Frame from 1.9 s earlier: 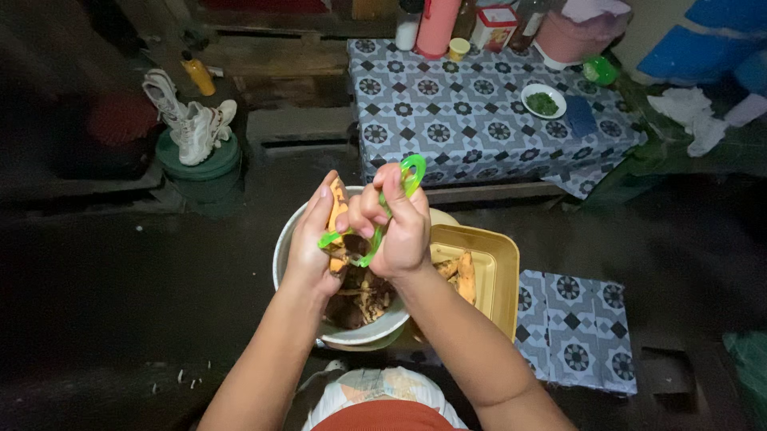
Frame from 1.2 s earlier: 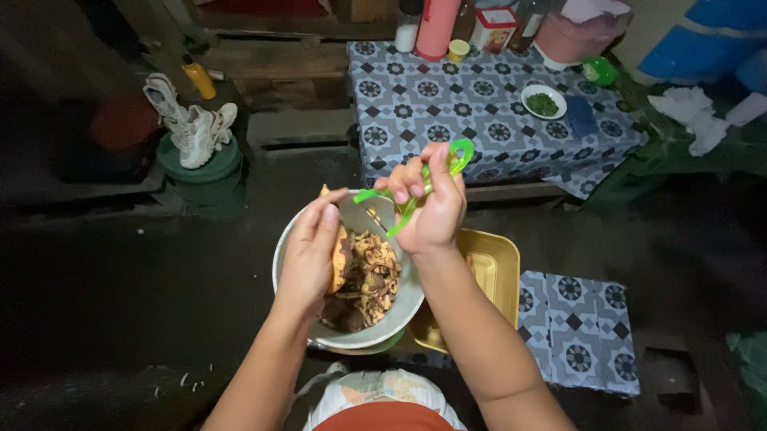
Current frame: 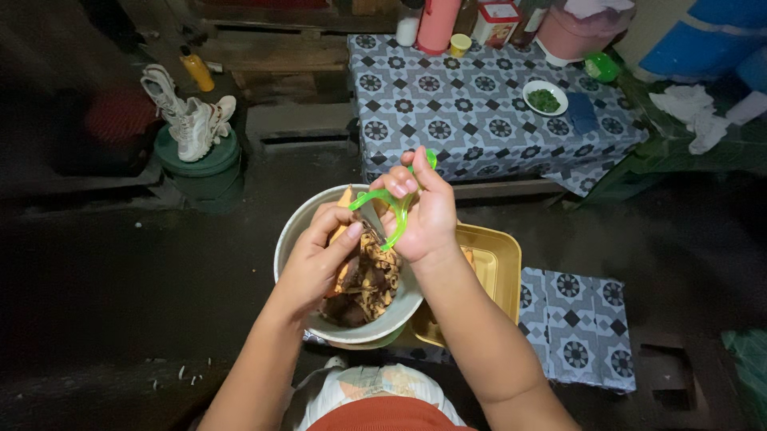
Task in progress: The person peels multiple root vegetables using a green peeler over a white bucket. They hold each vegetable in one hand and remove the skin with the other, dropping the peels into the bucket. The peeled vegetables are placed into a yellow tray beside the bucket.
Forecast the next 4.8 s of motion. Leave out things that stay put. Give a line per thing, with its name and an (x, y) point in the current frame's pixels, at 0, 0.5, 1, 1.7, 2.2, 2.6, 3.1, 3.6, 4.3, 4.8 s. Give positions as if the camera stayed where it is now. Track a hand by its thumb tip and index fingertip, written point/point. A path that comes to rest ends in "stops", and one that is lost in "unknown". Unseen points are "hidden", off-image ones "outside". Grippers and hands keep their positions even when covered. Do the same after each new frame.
green vegetable peeler: (398, 204) (400, 205) (396, 206) (409, 198) (379, 220) (382, 210) (374, 201) (362, 207) (342, 203) (348, 193)
orange sweet potato: (344, 242) (340, 238) (344, 251) (337, 248) (337, 217) (339, 221) (329, 218) (322, 233) (326, 249) (325, 251)
left hand: (357, 229)/(362, 229) (365, 239)/(365, 225) (365, 238)/(370, 234) (336, 204)/(354, 211) (317, 185)/(333, 166) (324, 189)/(340, 171) (304, 199)/(320, 181) (295, 213)/(305, 187) (310, 218)/(320, 189) (308, 221)/(317, 185)
right hand: (426, 150)/(412, 162) (427, 151)/(413, 162) (422, 154)/(408, 166) (446, 149)/(425, 158) (397, 194)/(373, 203) (397, 173)/(375, 184) (385, 156)/(366, 174) (369, 166)/(353, 182) (337, 170)/(332, 192) (347, 149)/(337, 169)

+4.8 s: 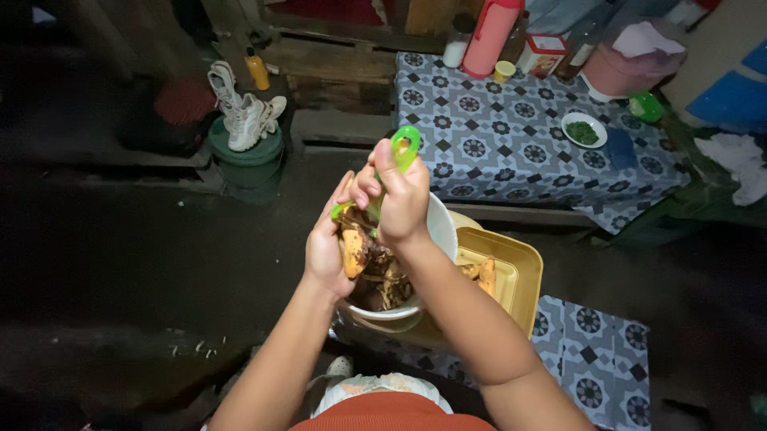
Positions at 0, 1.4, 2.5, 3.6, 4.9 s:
green vegetable peeler: (382, 182) (385, 169) (390, 200) (377, 210) (384, 180)
orange sweet potato: (352, 237) (364, 244) (344, 213) stops
left hand: (342, 207)/(352, 176) (354, 209)/(370, 185) (318, 179)/(346, 180) (322, 174)/(337, 198) (324, 187)/(343, 167)
right hand: (387, 141)/(376, 160) (387, 127)/(379, 148) (401, 161)/(382, 176) (370, 202)/(367, 203) (388, 135)/(379, 156)

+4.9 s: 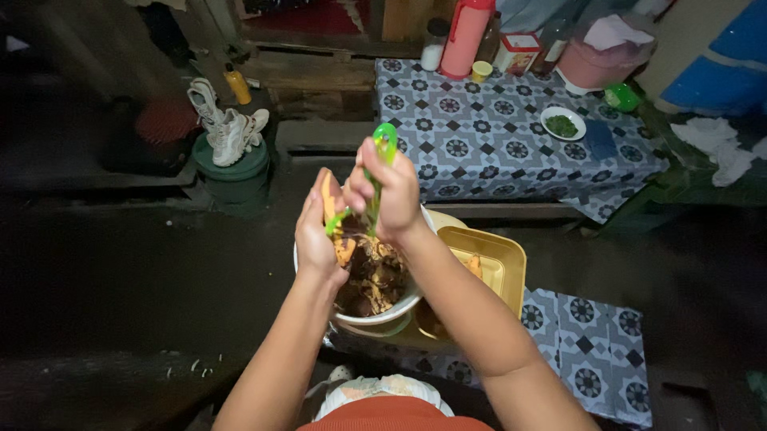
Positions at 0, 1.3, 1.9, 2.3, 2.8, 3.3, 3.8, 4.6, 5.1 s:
green vegetable peeler: (370, 184) (376, 202) (368, 193) (394, 178) (386, 180) (415, 173) (383, 187) (399, 175) (396, 162)
orange sweet potato: (337, 220) (336, 214) (338, 222) (353, 236) (350, 237) (354, 239) (352, 238) (353, 243) (356, 245)
left hand: (313, 195)/(331, 174) (308, 187)/(317, 171) (319, 198)/(332, 186) (336, 200)/(352, 184) (327, 200)/(346, 194) (338, 203)/(355, 193) (330, 200)/(352, 195) (334, 204)/(348, 201) (342, 206)/(357, 205)
right hand: (371, 139)/(364, 161) (386, 166)/(370, 180) (372, 156)/(362, 177) (412, 136)/(394, 153) (398, 139)/(382, 158) (442, 127)/(424, 143) (390, 150)/(377, 169) (415, 134)/(399, 156) (404, 125)/(394, 146)

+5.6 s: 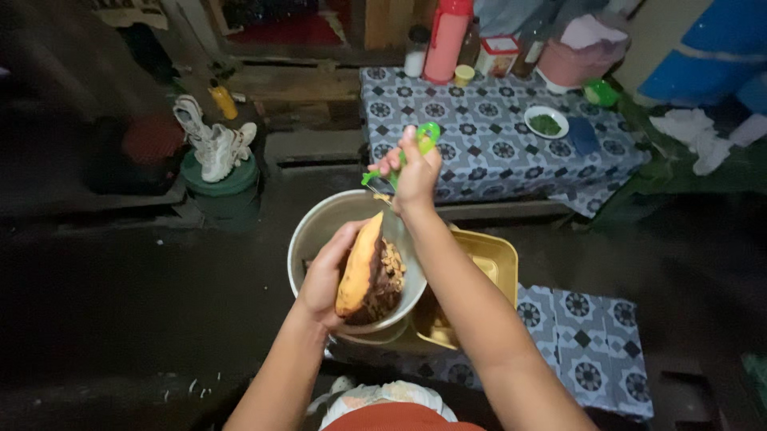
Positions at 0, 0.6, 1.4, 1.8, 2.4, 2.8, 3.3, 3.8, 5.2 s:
green vegetable peeler: (401, 162) (381, 215) (374, 196) (377, 187) (402, 168) (372, 200) (397, 165) (406, 166) (377, 192)
orange sweet potato: (361, 266) (342, 220) (338, 222) (339, 233) (344, 246) (343, 232) (357, 250) (336, 246) (343, 218)
left hand: (351, 231)/(376, 225) (324, 188)/(345, 199) (313, 197)/(341, 205) (319, 206)/(348, 197) (325, 218)/(349, 207) (321, 208)/(345, 195) (345, 221)/(361, 204) (321, 216)/(347, 213) (325, 198)/(347, 196)
right hand: (411, 125)/(404, 145) (389, 178)/(374, 196) (381, 152)/(370, 175) (382, 141)/(374, 162) (414, 123)/(402, 143) (373, 156)/(365, 179) (405, 120)/(394, 141) (412, 127)/(405, 146) (381, 143)/(372, 163)

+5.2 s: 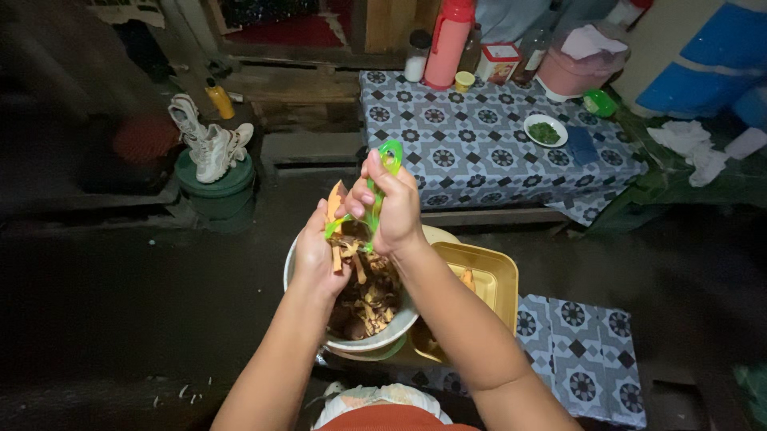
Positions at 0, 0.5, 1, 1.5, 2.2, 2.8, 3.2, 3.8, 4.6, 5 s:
green vegetable peeler: (373, 200) (383, 176) (395, 177) (400, 164) (366, 211) (363, 212) (370, 209) (366, 204) (378, 194) (407, 173)
orange sweet potato: (339, 225) (347, 245) (338, 243) (363, 261) (332, 222) (330, 222) (333, 220) (330, 224) (344, 248) (344, 236)
left hand: (320, 205)/(343, 203) (332, 215)/(358, 218) (319, 220)/(343, 206) (350, 240)/(366, 224) (316, 193)/(342, 202) (311, 192)/(334, 197) (311, 193)/(332, 197) (313, 196)/(338, 177) (327, 214)/(350, 197) (328, 209)/(349, 188)
right hand: (377, 151)/(368, 171) (394, 136)/(386, 153) (410, 130)/(397, 148) (414, 114)/(402, 133) (372, 166)/(360, 186) (366, 174)/(354, 195) (375, 175)/(363, 192) (368, 170)/(358, 191) (384, 154)/(372, 172) (426, 131)/(409, 152)

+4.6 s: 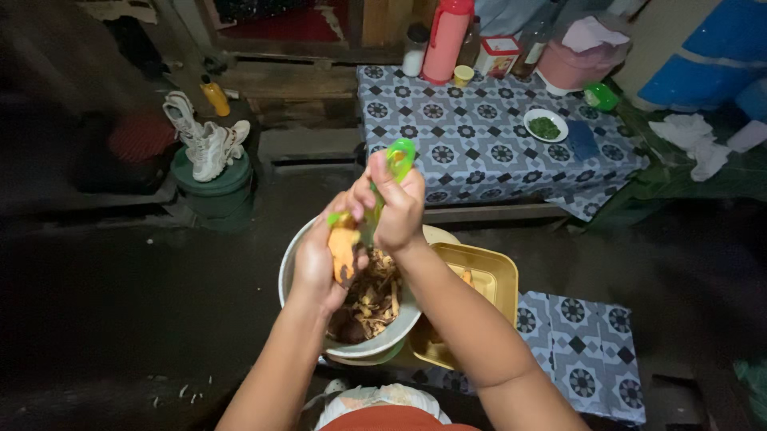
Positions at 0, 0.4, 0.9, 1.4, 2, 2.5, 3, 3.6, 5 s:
green vegetable peeler: (378, 193) (408, 171) (387, 180) (383, 179) (402, 181) (362, 213) (355, 202) (381, 172) (359, 204)
orange sweet potato: (344, 247) (344, 235) (349, 236) (344, 248) (333, 229) (331, 215) (336, 247) (344, 247) (330, 232)
left hand: (327, 213)/(349, 196) (327, 207)/(349, 186) (328, 205)/(350, 182) (328, 216)/(351, 201) (318, 194)/(345, 195) (314, 191)/(344, 194) (331, 209)/(334, 222) (332, 214)/(354, 215) (317, 198)/(339, 181)
right hand: (384, 153)/(371, 171) (426, 128)/(410, 150) (398, 140)/(383, 161) (393, 141)/(381, 161) (423, 138)/(403, 158) (361, 178)/(352, 201) (342, 180)/(342, 191) (392, 130)/(380, 151) (354, 165)/(347, 190)

